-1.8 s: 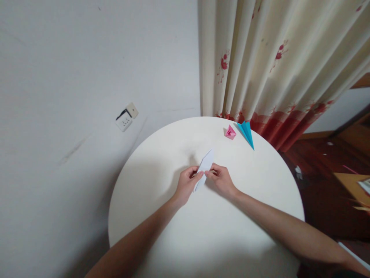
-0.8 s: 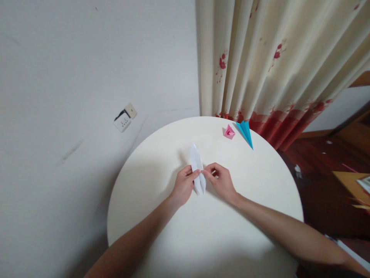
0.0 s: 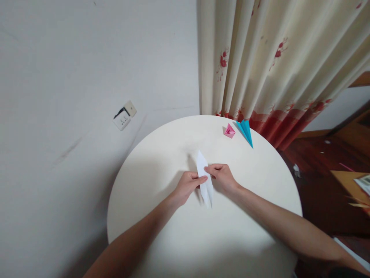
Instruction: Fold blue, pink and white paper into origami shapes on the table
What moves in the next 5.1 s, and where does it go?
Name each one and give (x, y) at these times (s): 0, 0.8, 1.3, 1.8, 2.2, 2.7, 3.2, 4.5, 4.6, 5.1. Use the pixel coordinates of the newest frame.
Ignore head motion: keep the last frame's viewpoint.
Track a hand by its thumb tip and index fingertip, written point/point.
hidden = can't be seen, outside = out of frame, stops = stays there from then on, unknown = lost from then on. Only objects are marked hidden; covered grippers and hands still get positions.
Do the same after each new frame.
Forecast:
white folded origami paper: (204, 177) (196, 168) (180, 159) (192, 164) (188, 164) (198, 171) (196, 174) (201, 168) stops
left hand: (209, 178)/(209, 182) (200, 168)/(202, 171) (186, 158)/(187, 160) (198, 167)/(199, 172) (192, 162)/(193, 164) (203, 171)/(206, 175) (178, 152)/(183, 153) (201, 169)/(198, 163) (201, 170)/(197, 161) (201, 169)/(197, 165)
right hand: (205, 168)/(207, 173) (200, 175)/(205, 186) (199, 177)/(202, 186) (195, 182)/(196, 190) (202, 173)/(199, 183) (199, 179)/(198, 185) (198, 182)/(197, 188) (203, 170)/(204, 169) (204, 169)/(206, 163) (204, 168)/(205, 167)

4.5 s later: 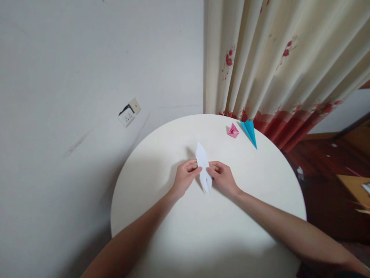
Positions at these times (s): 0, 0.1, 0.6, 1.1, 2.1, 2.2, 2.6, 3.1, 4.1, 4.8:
white folded origami paper: (203, 167) (204, 168) (204, 168) (205, 168) (205, 169) (206, 172) (206, 175) (207, 172) (207, 165) (207, 167)
left hand: (204, 168)/(201, 162) (204, 169)/(200, 160) (204, 168)/(200, 164) (202, 169)/(204, 166) (204, 169)/(204, 165) (204, 169)/(205, 167) (207, 171)/(209, 171) (204, 167)/(205, 166) (203, 166)/(202, 167) (207, 170)/(207, 177)
right hand: (206, 169)/(207, 168) (207, 168)/(209, 162) (207, 167)/(208, 166) (209, 166)/(206, 167) (209, 168)/(207, 166) (209, 168)/(208, 168) (209, 170)/(210, 171) (206, 170)/(211, 174) (206, 167)/(209, 175) (208, 168)/(213, 176)

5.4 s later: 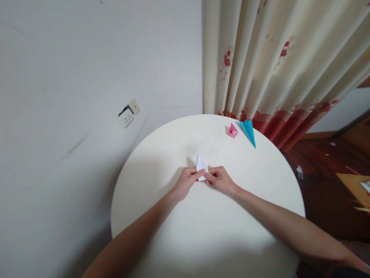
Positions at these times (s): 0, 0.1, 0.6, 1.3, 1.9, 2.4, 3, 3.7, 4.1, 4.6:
left hand: (205, 170)/(207, 175) (204, 169)/(206, 175) (190, 158)/(193, 160) (203, 168)/(205, 174) (204, 166)/(204, 167) (204, 167)/(201, 163) (201, 167)/(204, 166) (204, 169)/(200, 168) (204, 168)/(198, 161) (204, 168)/(205, 165)
right hand: (202, 173)/(208, 184) (202, 176)/(209, 186) (203, 178)/(210, 187) (208, 166)/(209, 178) (207, 168)/(206, 165) (208, 167)/(209, 161) (210, 166)/(206, 167) (207, 169)/(209, 159) stops

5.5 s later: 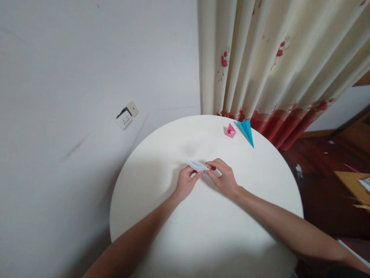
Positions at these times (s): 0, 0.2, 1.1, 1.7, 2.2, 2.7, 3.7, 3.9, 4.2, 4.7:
white folded origami paper: (199, 167) (200, 168) (205, 169) (204, 168) (203, 170) (203, 171) (205, 173) (203, 180) stops
left hand: (204, 172)/(204, 170) (206, 173)/(206, 172) (203, 175)/(204, 173) (200, 170)/(201, 174) (203, 170)/(202, 178) (203, 170)/(204, 177) (200, 168)/(200, 179) (194, 162)/(199, 167) (194, 165)/(195, 166) (195, 165)/(194, 166)
right hand: (206, 171)/(204, 165) (206, 171)/(205, 171) (205, 173)/(204, 175) (203, 171)/(207, 176) (204, 170)/(211, 176) (204, 169)/(209, 176) (202, 173)/(205, 178) (201, 181)/(201, 184) (200, 187)/(199, 189) (200, 181)/(203, 185)

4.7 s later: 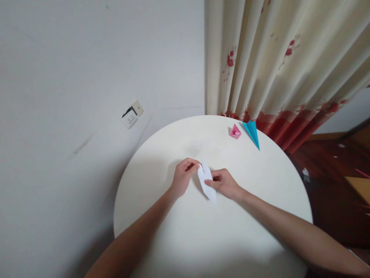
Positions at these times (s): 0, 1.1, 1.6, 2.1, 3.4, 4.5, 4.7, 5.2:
white folded origami paper: (206, 181) (208, 169) (213, 165) (223, 138) (223, 135) (223, 135) (223, 135) (215, 140)
left hand: (199, 165)/(198, 166) (205, 169)/(206, 170) (202, 167)/(203, 162) (197, 165)/(200, 163) (193, 165)/(194, 155) (202, 175)/(205, 163) (202, 175)/(205, 164) (196, 168)/(200, 163)
right hand: (204, 182)/(207, 186) (211, 167)/(212, 165) (214, 164)/(216, 167) (225, 136)/(226, 139) (235, 136)/(231, 130) (215, 171)/(212, 160) (229, 141)/(228, 135) (221, 133)/(221, 135)

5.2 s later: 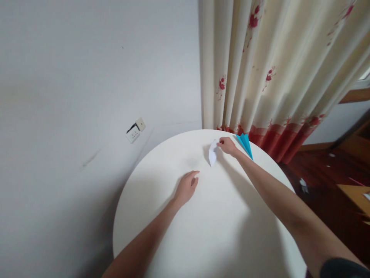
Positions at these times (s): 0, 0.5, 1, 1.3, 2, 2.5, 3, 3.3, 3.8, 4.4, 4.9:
white folded origami paper: (213, 151) (218, 193) (207, 204) (212, 202) (211, 186) (212, 185) (209, 190) (209, 189) (211, 189) (210, 188) (206, 185)
left hand: (196, 177)/(200, 172) (209, 180)/(211, 177) (201, 182)/(202, 182) (202, 179)/(204, 184) (206, 183)/(206, 178) (210, 188)/(206, 194) (207, 187)/(207, 188) (206, 187)/(209, 184) (210, 190)/(214, 181) (206, 187)/(209, 176) (200, 182)/(202, 180)
right hand: (218, 144)/(218, 147) (211, 180)/(213, 184) (207, 193)/(210, 198) (207, 191)/(211, 194) (215, 178)/(217, 182) (217, 178)/(219, 183) (212, 183)/(214, 180) (211, 188)/(213, 182) (211, 187)/(211, 186) (212, 186)/(212, 184) (217, 184)/(217, 172)

